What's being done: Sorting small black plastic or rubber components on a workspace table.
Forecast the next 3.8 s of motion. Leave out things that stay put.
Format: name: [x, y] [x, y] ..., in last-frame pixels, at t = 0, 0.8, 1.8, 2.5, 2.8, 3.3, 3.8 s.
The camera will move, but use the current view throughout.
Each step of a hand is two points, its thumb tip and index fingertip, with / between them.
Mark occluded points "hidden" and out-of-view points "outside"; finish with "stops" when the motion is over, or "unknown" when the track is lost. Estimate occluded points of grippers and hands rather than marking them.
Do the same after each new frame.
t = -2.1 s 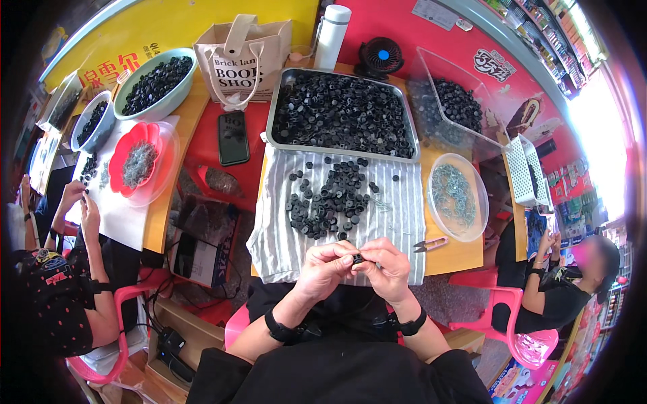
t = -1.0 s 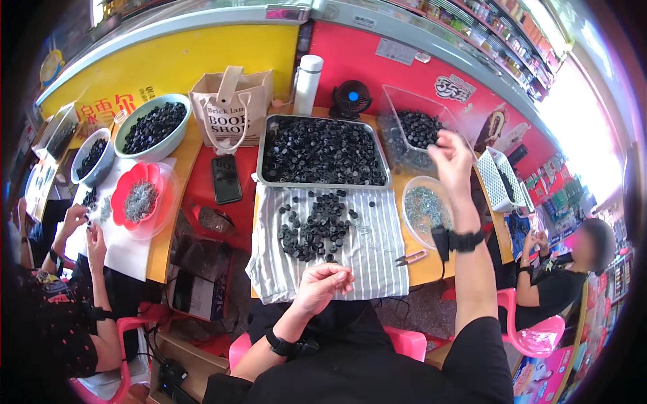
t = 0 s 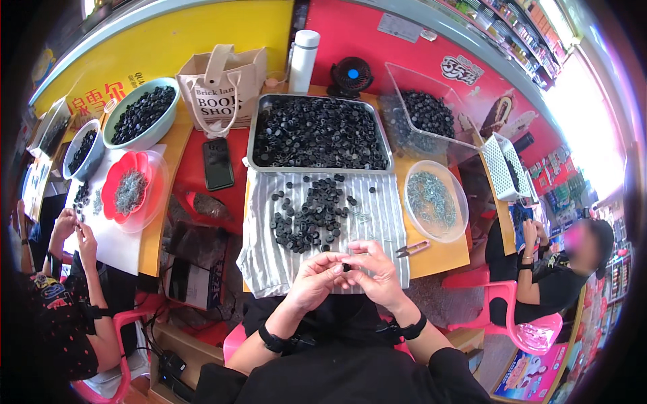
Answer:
right hand: [350, 272]/[345, 260] [389, 243]/[389, 241] [388, 240]/[388, 239] [347, 226]/[347, 221] [346, 227]/[343, 222] stops

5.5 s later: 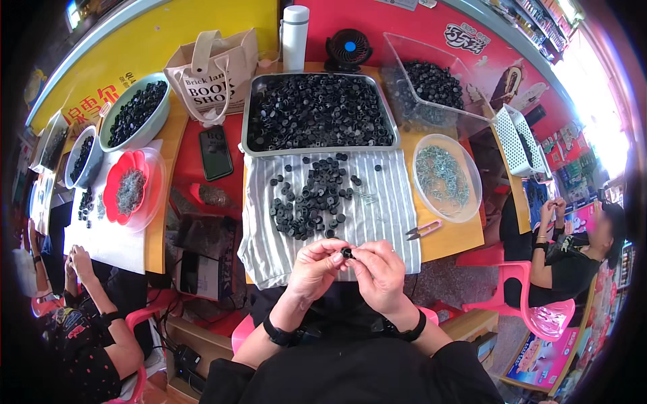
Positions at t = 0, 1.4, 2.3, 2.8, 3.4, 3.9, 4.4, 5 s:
left hand: [337, 256]/[343, 242] [339, 259]/[343, 248] [339, 263]/[343, 251] [337, 256]/[343, 246] [340, 252]/[344, 226] [344, 254]/[353, 240] stops
right hand: [355, 260]/[356, 253] [351, 263]/[355, 260] [347, 263]/[357, 259] [345, 259]/[355, 252] [400, 208]/[399, 195] [363, 192]/[359, 184] [365, 208]/[361, 202] [388, 218]/[390, 214]

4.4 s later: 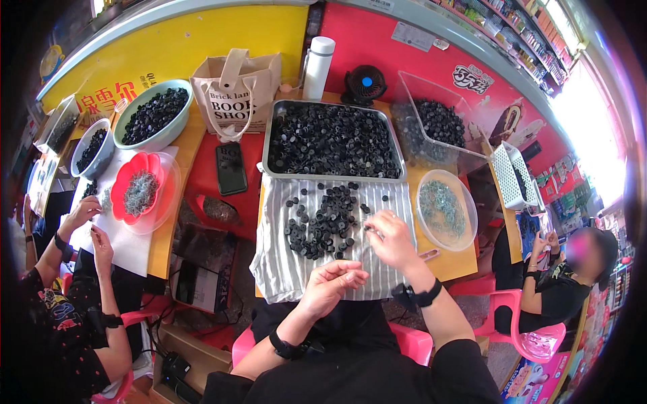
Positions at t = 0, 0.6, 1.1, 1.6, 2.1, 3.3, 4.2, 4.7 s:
left hand: [349, 275]/[359, 263] [349, 275]/[358, 263] [349, 275]/[358, 263] [349, 273]/[355, 273] [348, 273]/[351, 276] [348, 271]/[351, 275] [354, 269]/[353, 269] [336, 261]/[335, 255]
right hand: [372, 234]/[369, 228] [391, 245]/[392, 241] [386, 248]/[387, 245] [361, 264]/[358, 264] [358, 279]/[355, 277] [375, 254]/[377, 255] [382, 267]/[381, 256] [384, 268]/[388, 261]

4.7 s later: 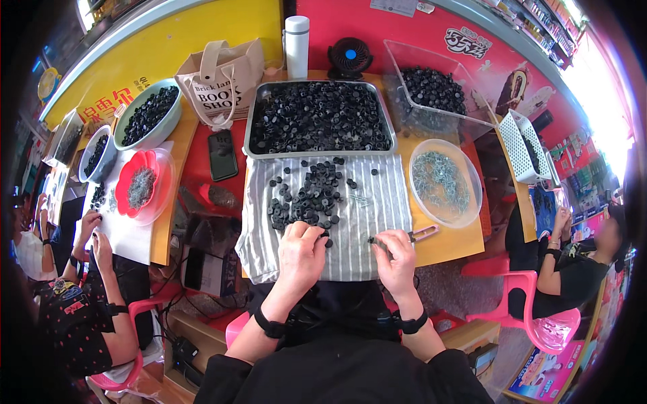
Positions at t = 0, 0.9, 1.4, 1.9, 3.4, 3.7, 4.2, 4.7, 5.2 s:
small black round cap: [325, 233] [325, 240] [327, 247] [327, 245] [329, 244] [330, 245] [329, 247] [328, 249] [328, 253]
left hand: [323, 240]/[321, 234] [319, 241]/[327, 231] [317, 243]/[325, 236] [315, 240]/[317, 245] [318, 246]/[324, 240] [323, 248]/[328, 241] [321, 249]/[324, 244] [321, 251]/[325, 246] [321, 252]/[325, 251]
right hand: [377, 247]/[380, 240] [360, 256]/[363, 248] [334, 255]/[337, 250] [333, 253]/[336, 246] [330, 253]/[333, 251] [333, 253]/[334, 249] [333, 256]/[332, 252] [332, 256]/[331, 252] [328, 259]/[334, 251]

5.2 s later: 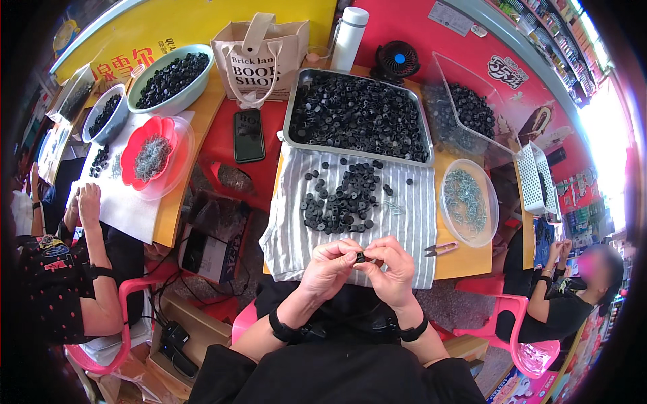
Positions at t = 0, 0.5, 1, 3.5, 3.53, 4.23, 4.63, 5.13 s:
left hand: [352, 256]/[357, 254] [355, 252]/[358, 253] [347, 250]/[354, 252] [343, 245]/[351, 236] stops
right hand: [357, 262]/[366, 255] [360, 260]/[368, 258] [466, 170]/[473, 158] [377, 251]/[373, 246] [375, 252]/[371, 247] [392, 241]/[395, 240] [390, 245]/[388, 244] [388, 248]/[393, 239]

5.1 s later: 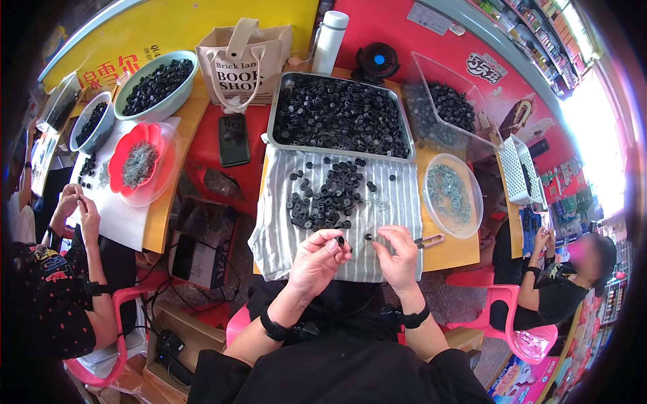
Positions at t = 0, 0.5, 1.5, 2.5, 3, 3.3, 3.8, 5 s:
small black round cap: [340, 240] [342, 242] [345, 247] stops
left hand: [332, 243]/[339, 233] [333, 244]/[342, 234] [335, 252]/[341, 239] [337, 254]/[338, 244] [335, 252]/[337, 245] [333, 251]/[336, 246] [335, 251]/[337, 246] [338, 252]/[339, 252]
right hand: [376, 244]/[380, 234] [366, 242]/[368, 234] [350, 255]/[355, 248] [347, 258]/[356, 253] [350, 258]/[357, 255] [351, 258]/[357, 256] [346, 257]/[353, 254] [344, 256]/[351, 248]

